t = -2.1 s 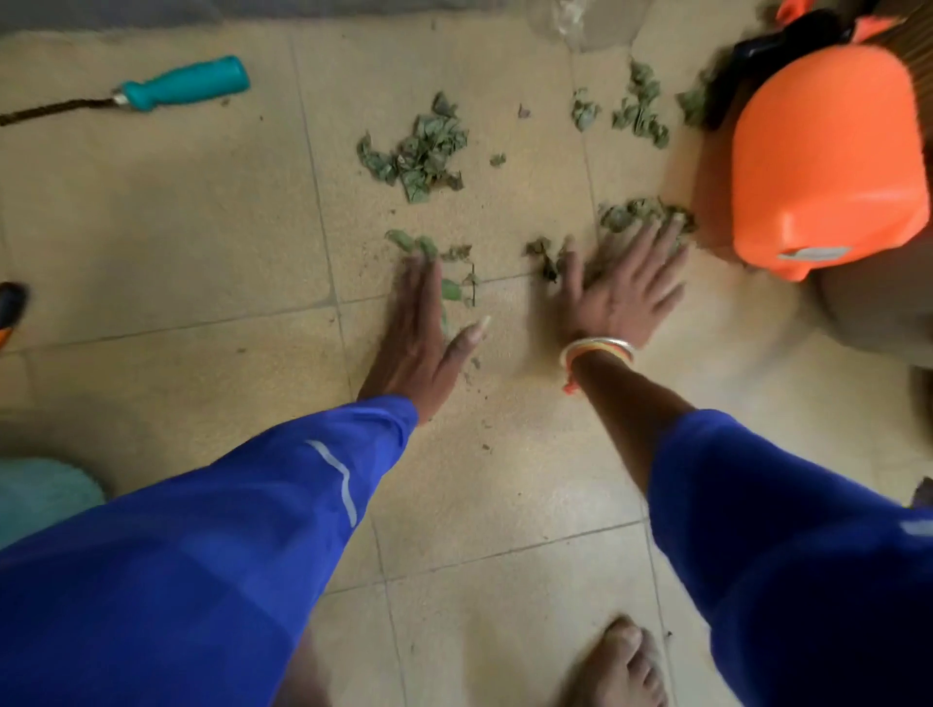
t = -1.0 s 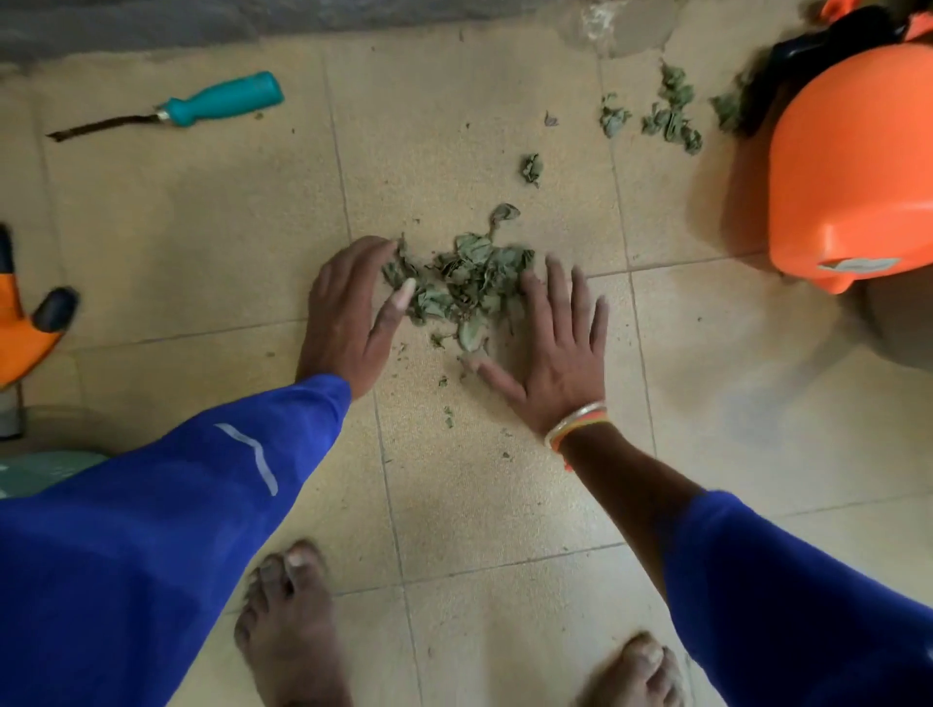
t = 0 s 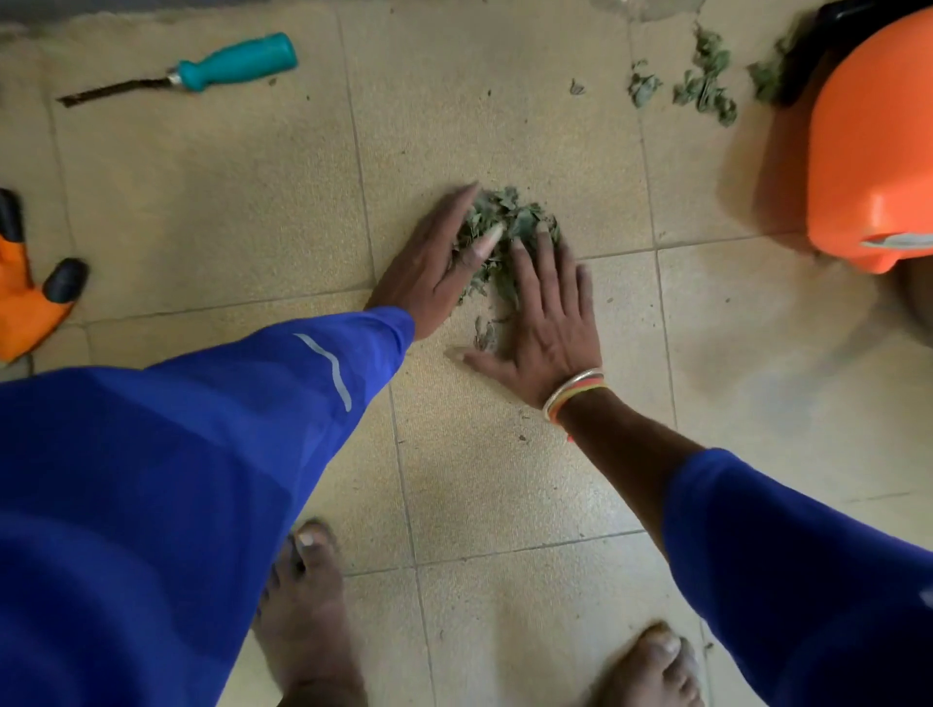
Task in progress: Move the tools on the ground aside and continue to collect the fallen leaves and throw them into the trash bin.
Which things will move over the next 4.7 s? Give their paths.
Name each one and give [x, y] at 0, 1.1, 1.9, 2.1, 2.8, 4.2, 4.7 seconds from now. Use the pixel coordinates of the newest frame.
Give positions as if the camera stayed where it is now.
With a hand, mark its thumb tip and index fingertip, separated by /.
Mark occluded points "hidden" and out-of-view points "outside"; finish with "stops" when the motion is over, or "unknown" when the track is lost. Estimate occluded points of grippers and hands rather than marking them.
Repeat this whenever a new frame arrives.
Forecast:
bunch of dry green leaves: [503, 238] [423, 255] [453, 134] outside hidden hidden hidden
left hand: [487, 241]/[477, 195] [368, 224]/[348, 193] [394, 171]/[470, 181] outside unknown
right hand: [459, 337]/[526, 242] [438, 252]/[416, 227] [462, 146]/[449, 126] outside unknown

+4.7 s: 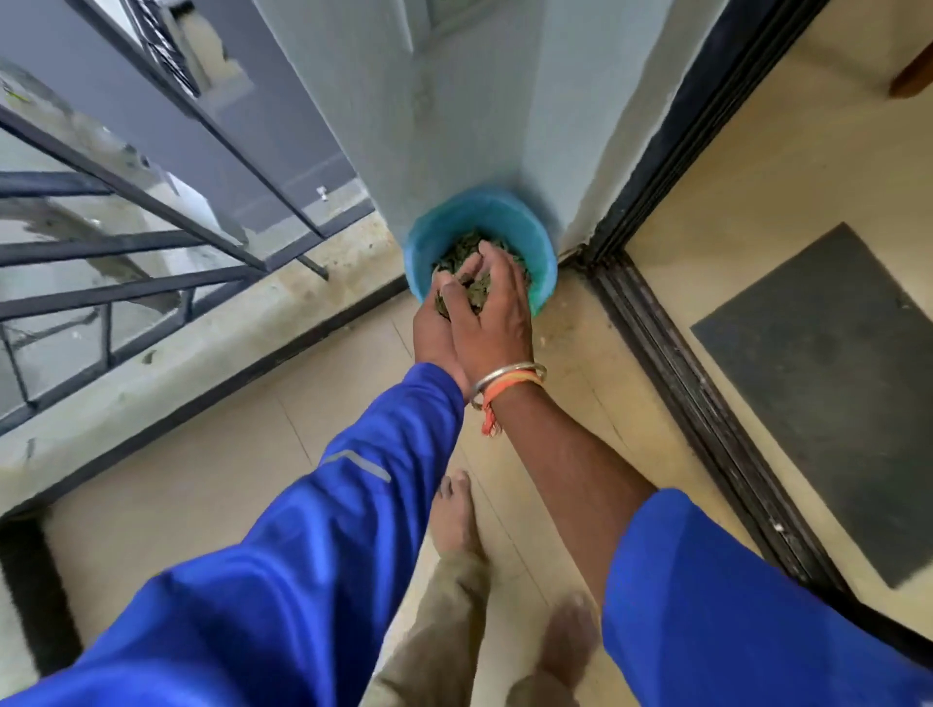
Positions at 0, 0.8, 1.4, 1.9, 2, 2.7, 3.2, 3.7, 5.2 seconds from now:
bunch of dry green leaves: [469, 292] [471, 275] [479, 275] [479, 275] [479, 275] hidden hidden hidden hidden
left hand: [441, 280]/[476, 280] [431, 468]/[417, 458] [443, 491]/[437, 471] [581, 334]/[568, 285] [642, 374]/[635, 319] outside outside outside outside
right hand: [447, 277]/[471, 256] [484, 229]/[484, 246] [475, 241]/[489, 238] [585, 349]/[622, 315] [638, 396]/[680, 368] outside outside outside outside

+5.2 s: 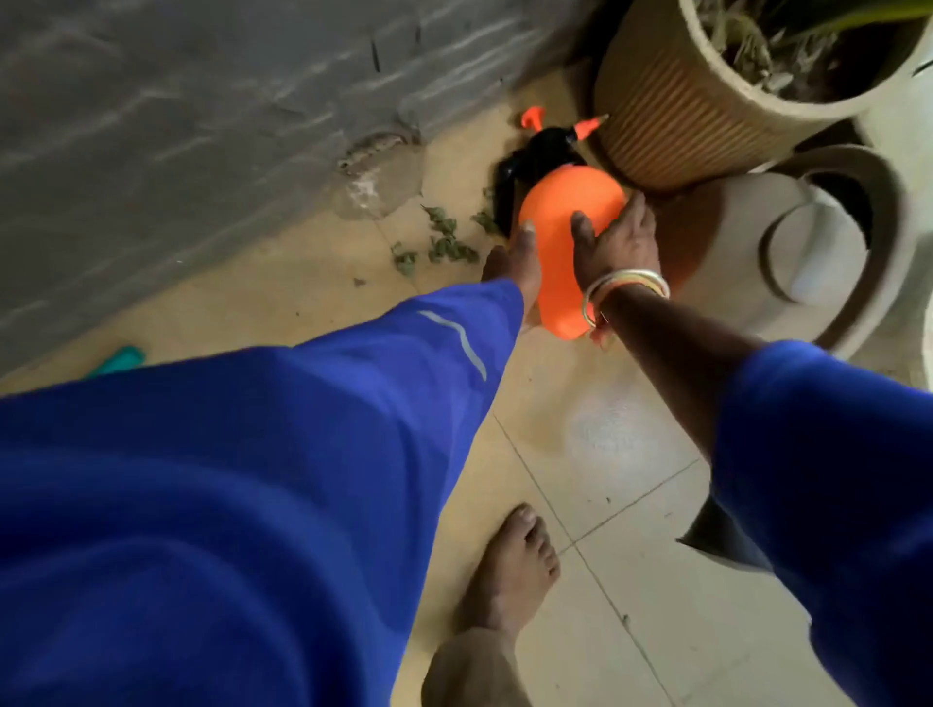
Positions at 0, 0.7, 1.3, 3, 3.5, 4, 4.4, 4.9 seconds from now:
orange pump spray bottle: [566, 230] [544, 314] [591, 384] [403, 356] [147, 364] stops
gray watering can: [765, 259] [765, 259] [765, 259] [765, 259] [765, 259] [765, 259] [765, 259] [773, 285]
left hand: [530, 223]/[519, 261] [555, 293]/[520, 324] [582, 460]/[575, 344] [398, 442]/[349, 376] unknown
right hand: [582, 213]/[637, 202] [549, 312]/[603, 318] [579, 460]/[655, 398] [408, 437]/[468, 337] [135, 425]/[126, 305] [221, 411]/[215, 312] [685, 292]/[719, 235] [864, 318]/[861, 340]

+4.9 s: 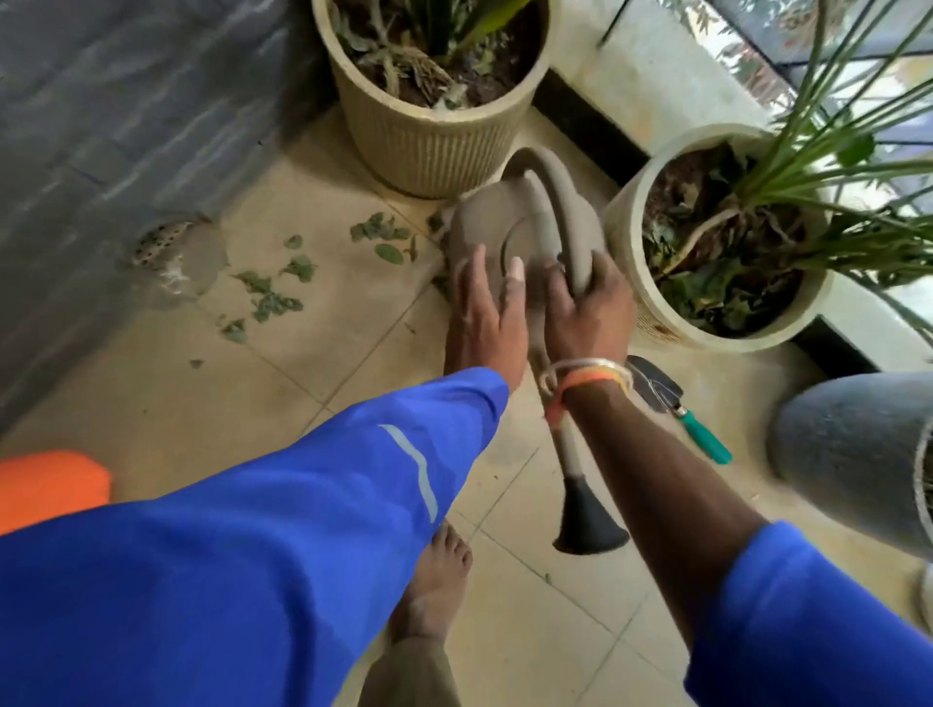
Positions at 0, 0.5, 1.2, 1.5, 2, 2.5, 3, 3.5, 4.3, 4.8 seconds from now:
bunch of dry green leaves: [306, 270] [306, 270] [306, 270] [388, 238] [302, 272] [327, 325] [292, 383] [282, 377] [270, 455] [285, 445]
gray watering can: [522, 255] [587, 407] [499, 419] stops
left hand: [509, 271]/[475, 248] [588, 404]/[548, 367] [427, 349]/[412, 316] [321, 274]/[311, 225] [281, 288]/[259, 253] [295, 357]/[285, 309] [234, 368]/[205, 330] [196, 340]/[170, 308] [218, 495]/[209, 453] [169, 591]/[138, 552]
right hand: [552, 273]/[563, 289] [638, 461]/[640, 481] [418, 349]/[443, 309] [392, 280]/[431, 241] [287, 333]/[287, 287] [276, 254]/[284, 210] [290, 361]/[328, 316] [216, 344]/[220, 294] [235, 493]/[233, 440] [267, 598]/[225, 555]

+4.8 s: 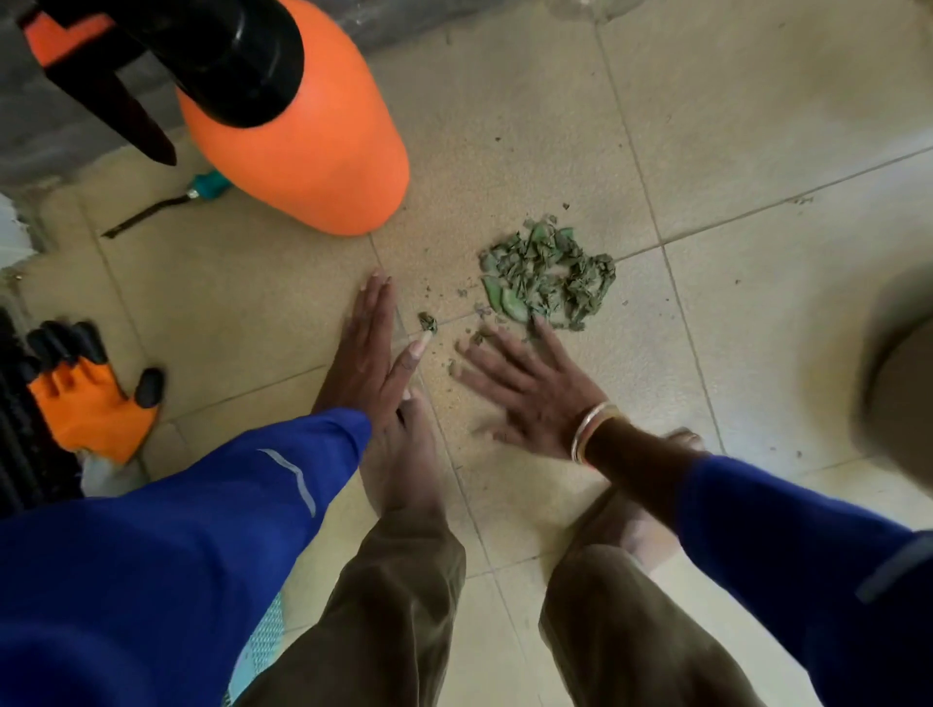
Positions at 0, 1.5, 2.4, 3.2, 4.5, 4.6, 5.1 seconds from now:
bunch of dry green leaves: [545, 274] [503, 248] [561, 208] hidden hidden hidden hidden
left hand: [427, 341]/[395, 284] [498, 281]/[459, 222] [484, 183]/[529, 187] unknown
right hand: [483, 418]/[468, 345] [490, 280]/[495, 228] [544, 223]/[535, 194] unknown

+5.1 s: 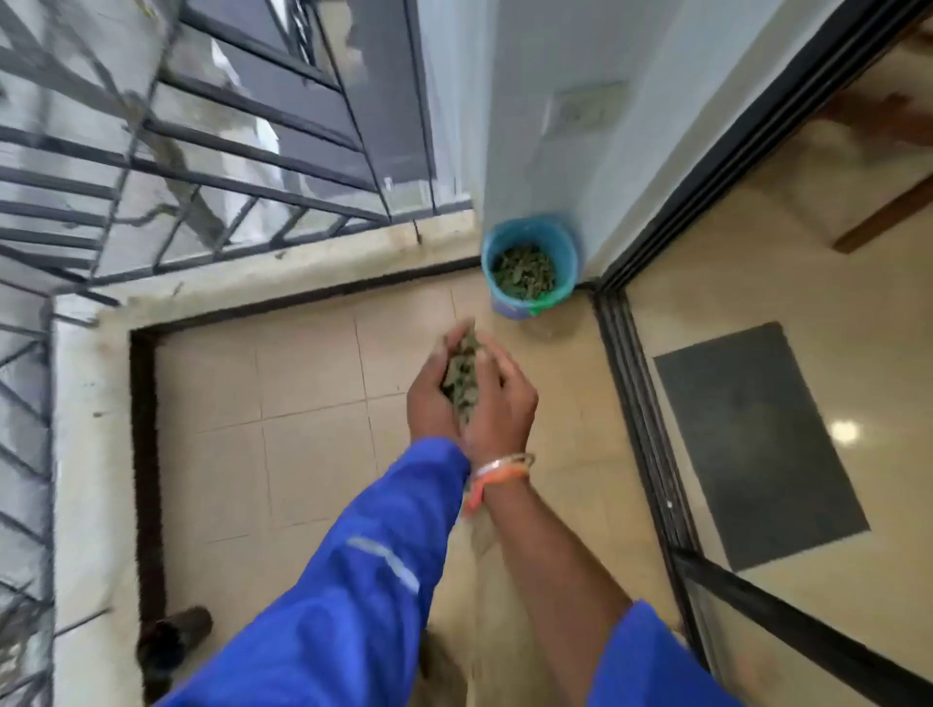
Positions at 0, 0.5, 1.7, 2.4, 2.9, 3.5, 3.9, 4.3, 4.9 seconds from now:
bunch of dry green leaves: [462, 376] [534, 251] [529, 260] [548, 268] hidden hidden hidden hidden hidden
left hand: [449, 347]/[469, 328] [527, 242]/[541, 239] [516, 265]/[514, 276] [567, 319]/[571, 298] [614, 650]/[641, 629] outside outside outside outside
right hand: [478, 356]/[473, 337] [544, 249]/[545, 244] [533, 251]/[543, 255] [565, 329]/[600, 327] [586, 640]/[609, 677] outside outside outside outside

